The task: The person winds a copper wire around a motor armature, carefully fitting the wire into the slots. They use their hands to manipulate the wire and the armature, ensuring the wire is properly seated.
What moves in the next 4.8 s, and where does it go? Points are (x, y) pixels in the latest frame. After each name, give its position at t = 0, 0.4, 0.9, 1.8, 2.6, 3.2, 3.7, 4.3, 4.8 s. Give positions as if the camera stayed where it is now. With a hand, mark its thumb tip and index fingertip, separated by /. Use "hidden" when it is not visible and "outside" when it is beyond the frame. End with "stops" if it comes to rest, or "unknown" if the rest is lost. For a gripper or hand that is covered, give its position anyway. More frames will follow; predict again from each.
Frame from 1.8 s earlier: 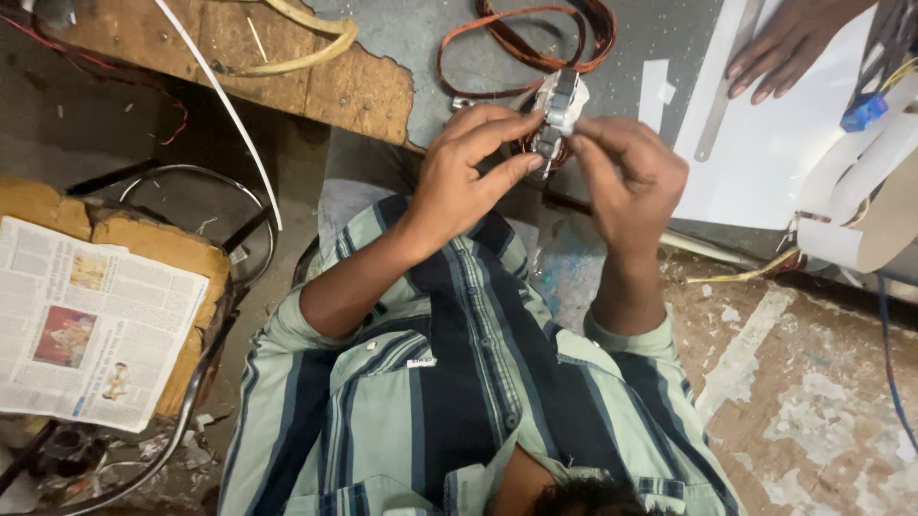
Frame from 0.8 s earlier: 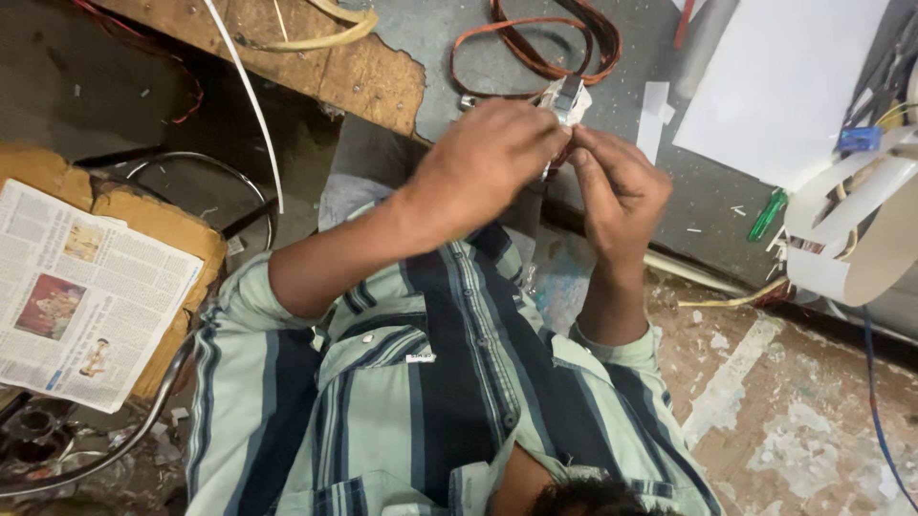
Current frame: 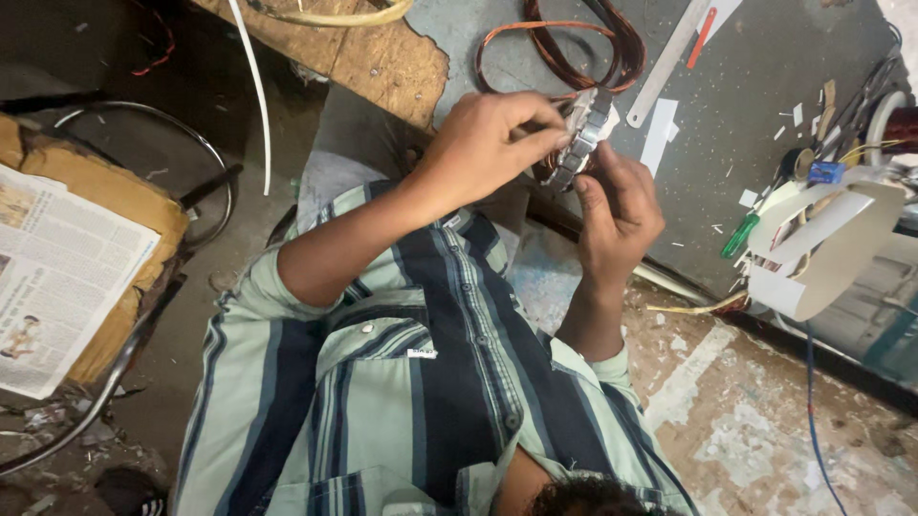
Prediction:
metal motor armature with shaft: (581, 138) (583, 141) (577, 139) (578, 136) (573, 132) (569, 137) (567, 149) (563, 157) (570, 137)
copper wire coil: (542, 63) (542, 63) (542, 63) (542, 63) (542, 63) (542, 63) (582, 51) (579, 44) (559, 54)
left hand: (559, 138)/(558, 129) (548, 169)/(557, 142) (555, 158)/(550, 134) (546, 211)/(521, 117) (531, 150)/(540, 108) (554, 128)/(564, 105) (562, 121)/(583, 87) (555, 125)/(582, 92) (534, 55)/(550, 17)
right hand: (579, 176)/(603, 148) (585, 181)/(601, 162) (578, 175)/(619, 160) (552, 191)/(623, 94) (579, 158)/(622, 110) (595, 141)/(602, 131) (593, 144)/(607, 131) (586, 151)/(601, 130) (561, 205)/(611, 103)

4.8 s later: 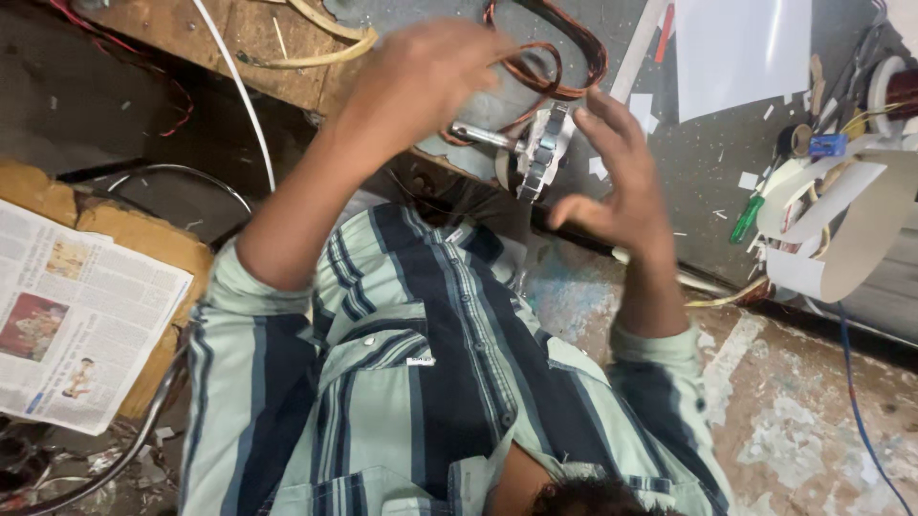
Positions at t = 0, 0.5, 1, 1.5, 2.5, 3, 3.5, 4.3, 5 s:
copper wire coil: (514, 79) (529, 60) (515, 43) (526, 57) (595, 92) (574, 131) (573, 129) (607, 140) (571, 140)
left hand: (495, 83)/(503, 48) (490, 62)/(480, 48) (492, 72)/(485, 20) (448, 89)/(458, 10) (514, 156)/(530, 141) (498, 160)/(513, 146) (501, 164)/(509, 150) (567, 100)/(618, 94) (526, 120)/(526, 102)
right hand: (544, 215)/(575, 115) (521, 195)/(588, 117) (514, 178)/(584, 71) (588, 41)/(572, 13) (569, 181)/(580, 143) (562, 173)/(569, 168) (547, 175)/(561, 171) (622, 158)/(642, 116) (577, 135)/(577, 121)

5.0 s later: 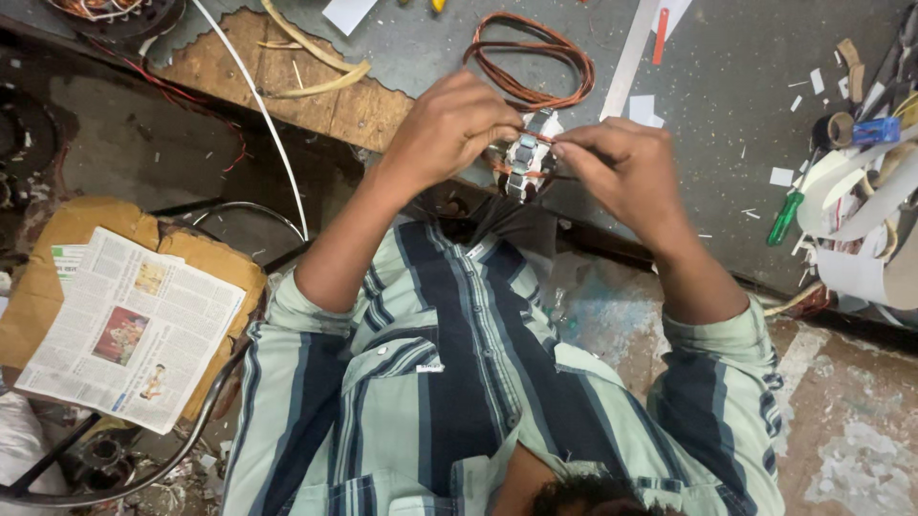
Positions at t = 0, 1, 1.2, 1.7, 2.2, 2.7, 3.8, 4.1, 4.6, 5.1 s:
copper wire coil: (552, 155) (548, 170) hidden hidden hidden hidden (535, 166) (532, 162) (562, 207) (532, 220)
left hand: (513, 139)/(513, 123) (498, 160)/(527, 112) (578, 186)/(616, 145) (619, 179)/(595, 159) (615, 171)/(601, 126) (615, 174)/(600, 139) (571, 193)/(596, 152) (595, 202)/(610, 179) (534, 242)/(532, 227) (506, 208)/(512, 197)
right hand: (562, 150)/(561, 137) (577, 192)/(561, 157) (594, 197)/(594, 171) (717, 198)/(689, 182) (668, 195)/(655, 182) (691, 201)/(662, 183) (619, 191)/(616, 183) (585, 222)/(583, 183) (573, 177)/(553, 167) (537, 192)/(545, 185)

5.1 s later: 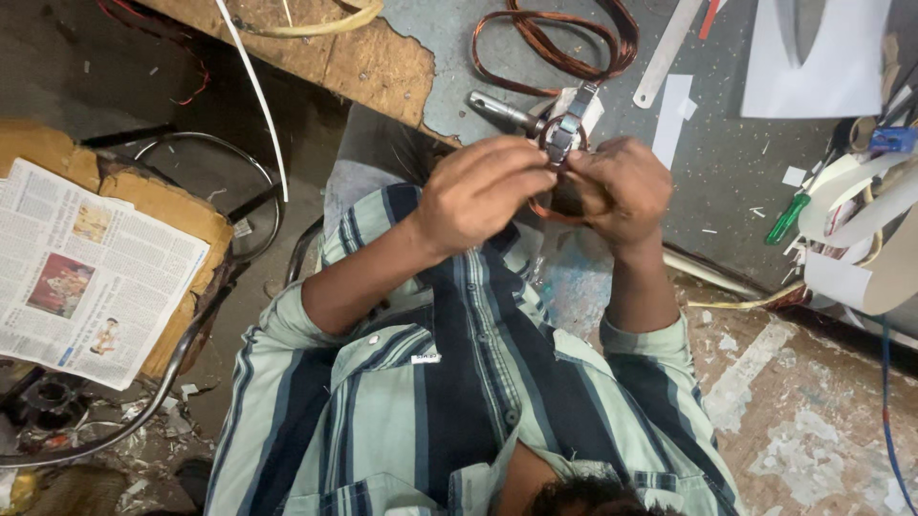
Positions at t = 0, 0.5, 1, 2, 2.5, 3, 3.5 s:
copper wire coil: (559, 198) (552, 187) (575, 132) (567, 122) (558, 116) hidden hidden
left hand: (533, 183)/(543, 172) (506, 161)/(542, 147) (535, 121)/(569, 80) (548, 118)/(552, 97) (548, 107)/(549, 94) (581, 142)/(631, 80) (582, 125)/(626, 73)
right hand: (565, 165)/(575, 158) (568, 172)/(575, 167) (601, 152)/(612, 126) (584, 128)/(589, 118) (585, 123)/(578, 111) (585, 138)/(570, 124) (595, 132)/(602, 102)

